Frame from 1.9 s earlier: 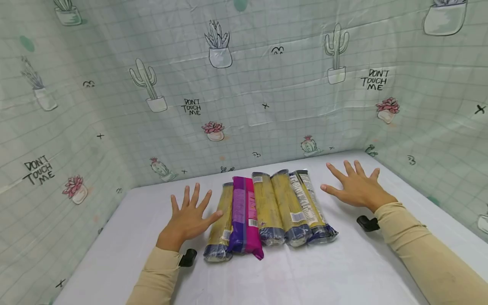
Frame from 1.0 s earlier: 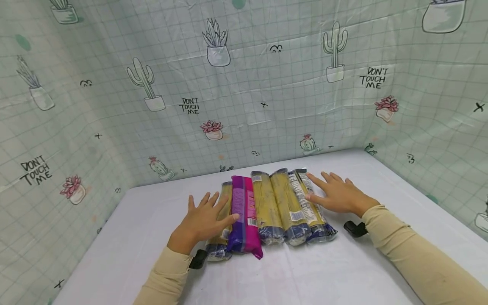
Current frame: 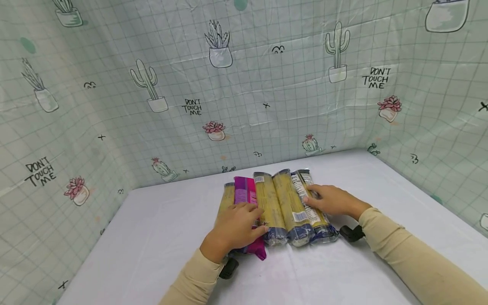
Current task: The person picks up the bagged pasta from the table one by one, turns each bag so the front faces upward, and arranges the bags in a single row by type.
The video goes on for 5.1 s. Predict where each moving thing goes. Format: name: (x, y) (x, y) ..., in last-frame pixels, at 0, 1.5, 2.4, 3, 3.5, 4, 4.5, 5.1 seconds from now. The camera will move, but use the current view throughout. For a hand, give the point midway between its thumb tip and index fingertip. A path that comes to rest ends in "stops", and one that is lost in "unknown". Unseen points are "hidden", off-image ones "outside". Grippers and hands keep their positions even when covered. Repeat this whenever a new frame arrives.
left hand: (267, 219) (305, 219) (321, 226) (316, 227) stops
right hand: (304, 192) (303, 192) (303, 189) (308, 195) (310, 198) (311, 196) (313, 194) (314, 192)

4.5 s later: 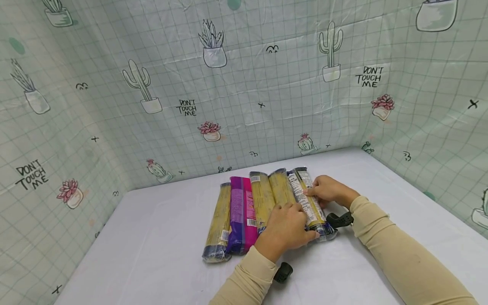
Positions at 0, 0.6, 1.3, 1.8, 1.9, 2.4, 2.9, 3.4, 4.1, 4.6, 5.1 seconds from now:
yellow spaghetti bag with dark blue ends and white label: (310, 203) (311, 202) (310, 196) (310, 190) (310, 189) (308, 187) (306, 182) (304, 179) stops
left hand: (311, 228) (310, 228) (313, 224) (315, 209) (314, 208) (313, 201) (304, 192) (308, 192) (305, 193) (300, 193) (303, 196)
right hand: (308, 192) (310, 190) (313, 184) (312, 177) (312, 177) (311, 174) (310, 168) (309, 167) (307, 167) stops

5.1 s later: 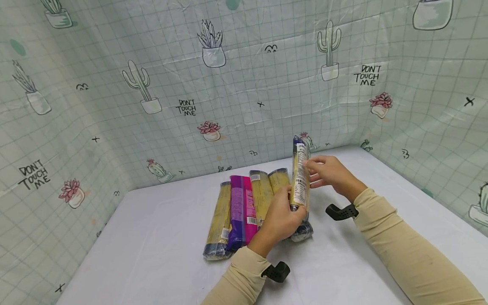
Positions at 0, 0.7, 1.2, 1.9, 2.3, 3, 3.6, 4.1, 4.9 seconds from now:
yellow spaghetti bag with dark blue ends and white label: (300, 178) (306, 173) (310, 172) (312, 170) (314, 169) (315, 170) (316, 171) (314, 174) (314, 177)
left hand: (302, 194) (307, 197) (312, 199) (315, 196) (313, 193) (305, 189) (314, 196) (316, 202) (320, 204)
right hand: (304, 162) (308, 158) (313, 156) (316, 155) (318, 153) (318, 150) (319, 148) (313, 150) (313, 152)

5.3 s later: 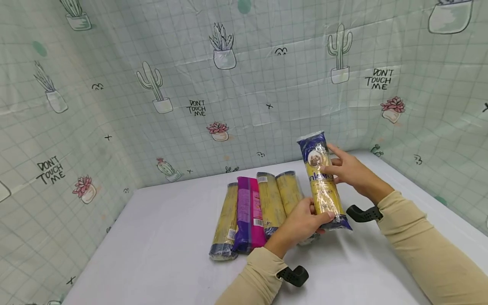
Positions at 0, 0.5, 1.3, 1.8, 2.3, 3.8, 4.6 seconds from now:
yellow spaghetti bag with dark blue ends and white label: (323, 181) (330, 182) (334, 178) (335, 178) (337, 183) (336, 189) (337, 192)
left hand: (331, 207) (336, 205) (342, 206) (342, 204) (347, 208) (345, 211) (353, 217)
right hand: (323, 154) (331, 160) (334, 157) (336, 160) (334, 168) (333, 176) (335, 181)

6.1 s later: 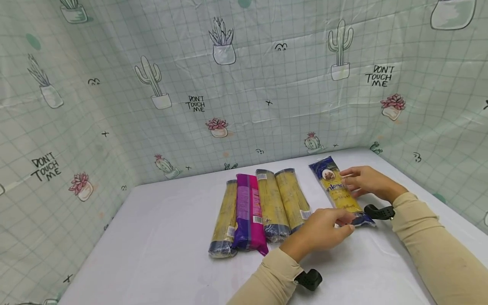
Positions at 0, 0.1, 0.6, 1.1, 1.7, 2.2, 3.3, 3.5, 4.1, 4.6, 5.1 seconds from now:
left hand: (354, 222) (351, 221) (326, 214) (308, 211) (301, 215) (300, 219) (299, 221) (300, 222) (300, 229) (301, 228) (301, 224)
right hand: (341, 177) (342, 177) (342, 171) (329, 174) (317, 179) (309, 184) (297, 194) (297, 196) (297, 194) (299, 192) (300, 188)

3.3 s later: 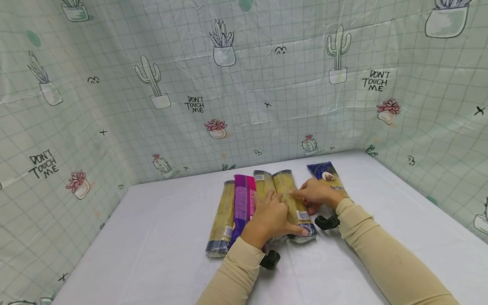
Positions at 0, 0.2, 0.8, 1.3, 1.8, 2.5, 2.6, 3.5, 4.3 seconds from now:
clear spaghetti bag with blue ends: (292, 205) (292, 205) (293, 205) (294, 204) (294, 200) (297, 193) (298, 191) (292, 186) (290, 186)
left hand: (296, 222) (297, 222) (297, 229) (299, 228) (298, 224) (303, 212) (305, 209) (300, 193) (294, 193)
right hand: (295, 195) (294, 197) (295, 195) (296, 193) (297, 189) (300, 180) (301, 179) (296, 175) (292, 173)

